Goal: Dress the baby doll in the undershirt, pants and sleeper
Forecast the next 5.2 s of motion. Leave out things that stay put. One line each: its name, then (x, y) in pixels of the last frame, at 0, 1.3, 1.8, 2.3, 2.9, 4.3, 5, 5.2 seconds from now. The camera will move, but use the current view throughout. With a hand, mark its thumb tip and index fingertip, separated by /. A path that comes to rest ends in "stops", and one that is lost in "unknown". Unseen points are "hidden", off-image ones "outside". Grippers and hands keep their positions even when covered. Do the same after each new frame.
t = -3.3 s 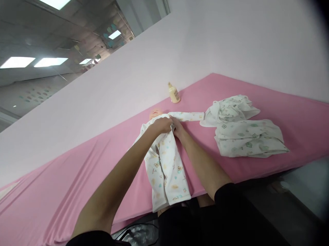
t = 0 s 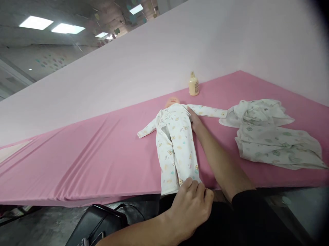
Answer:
white patterned baby pants: (176, 147) (173, 155) (171, 159) (171, 160) (169, 163) (161, 164) (162, 165) (159, 164)
white patterned baby undershirt: (172, 110) (172, 110) (172, 110) (172, 110) (172, 110) (172, 110) (167, 115) (166, 115)
left hand: (205, 198)/(206, 199) (160, 202)/(164, 200) (165, 128)/(161, 133) (165, 129)/(165, 133) (166, 131)/(164, 138) (156, 130)/(160, 132) (158, 126)/(158, 130) (154, 125)/(154, 130)
right hand: (186, 107)/(183, 109) (187, 108)/(183, 112) (185, 112)/(190, 115) (185, 113)/(189, 116) (184, 114)/(188, 115) (162, 123)/(164, 125) (160, 123)/(165, 124) (157, 126)/(164, 128)

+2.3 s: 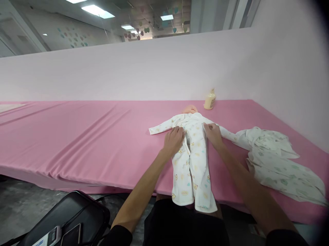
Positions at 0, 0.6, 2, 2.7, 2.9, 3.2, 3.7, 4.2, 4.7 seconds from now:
white patterned baby pants: (193, 163) (191, 165) (180, 164) (181, 165) (180, 163) (181, 165) (189, 166) stops
white patterned baby undershirt: (188, 118) (188, 118) (188, 118) (183, 120) (183, 120) (184, 120) (188, 120) (193, 121) (192, 126)
left hand: (184, 132)/(182, 136) (188, 134)/(183, 141) (173, 131)/(175, 133) (173, 127)/(172, 131) (171, 126)/(170, 130) (171, 134)/(173, 133) (173, 127)/(174, 123) (179, 120)/(180, 120) (172, 137)/(173, 136)
right hand: (204, 123)/(205, 127) (203, 123)/(205, 126) (179, 126)/(181, 129) (179, 125)/(181, 128) (176, 128)/(180, 131) (181, 126)/(183, 130) (199, 123)/(202, 124) (206, 117)/(208, 118) (208, 136)/(210, 135)

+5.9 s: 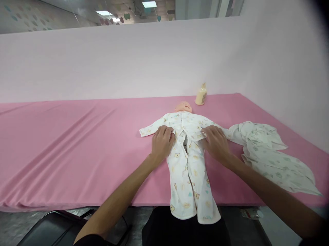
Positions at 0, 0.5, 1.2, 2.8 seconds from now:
left hand: (169, 133)/(172, 134) (177, 148)/(177, 152) (181, 148)/(183, 148) (179, 118)/(181, 117)
right hand: (204, 136)/(202, 134) (197, 149)/(197, 154) (192, 151)/(190, 155) (181, 116)/(184, 114)

